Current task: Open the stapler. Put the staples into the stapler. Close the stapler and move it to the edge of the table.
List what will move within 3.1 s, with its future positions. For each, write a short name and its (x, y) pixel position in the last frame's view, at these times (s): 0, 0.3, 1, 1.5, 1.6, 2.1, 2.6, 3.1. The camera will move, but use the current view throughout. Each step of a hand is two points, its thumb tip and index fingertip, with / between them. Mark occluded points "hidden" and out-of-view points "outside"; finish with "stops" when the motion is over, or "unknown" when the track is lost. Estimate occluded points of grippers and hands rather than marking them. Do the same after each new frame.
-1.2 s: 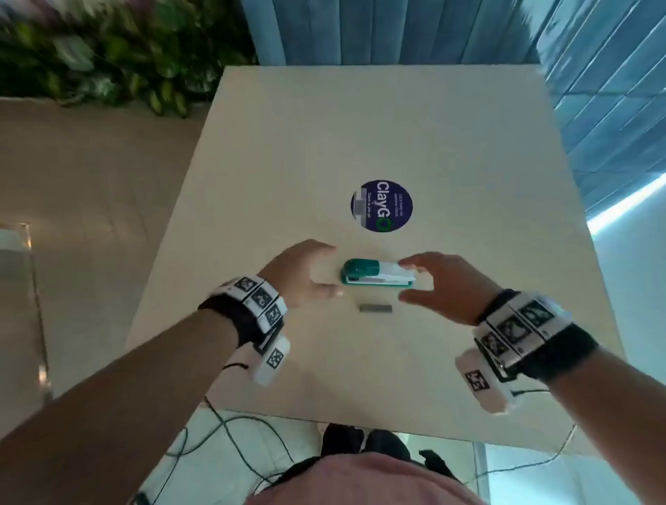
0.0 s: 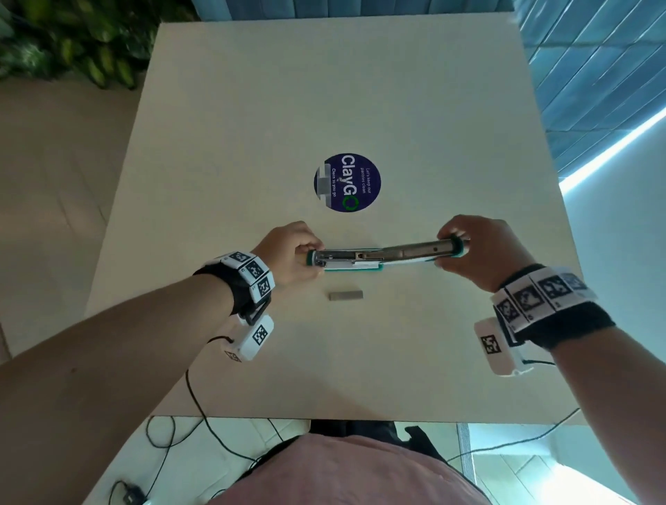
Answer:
teal and white stapler: (377, 257) (379, 258) (378, 258) (382, 257) (383, 257) (381, 257) (380, 258) (342, 254)
strip of staples: (346, 296) (346, 296) (349, 296) (342, 255) (342, 255) (338, 256) (339, 256) hidden
left hand: (321, 271)/(322, 251) (319, 271)/(323, 250) (347, 301)/(352, 298) (347, 256)/(350, 256) (348, 257)/(350, 256) (348, 264)/(351, 257) (324, 271)/(325, 250) (325, 273)/(322, 252)
right hand: (440, 261)/(440, 243) (427, 265)/(429, 250) (428, 265)/(428, 250) (429, 265)/(428, 248) (427, 264)/(428, 247) (428, 266)/(429, 248) (431, 266)/(431, 250) (351, 252)/(343, 228)

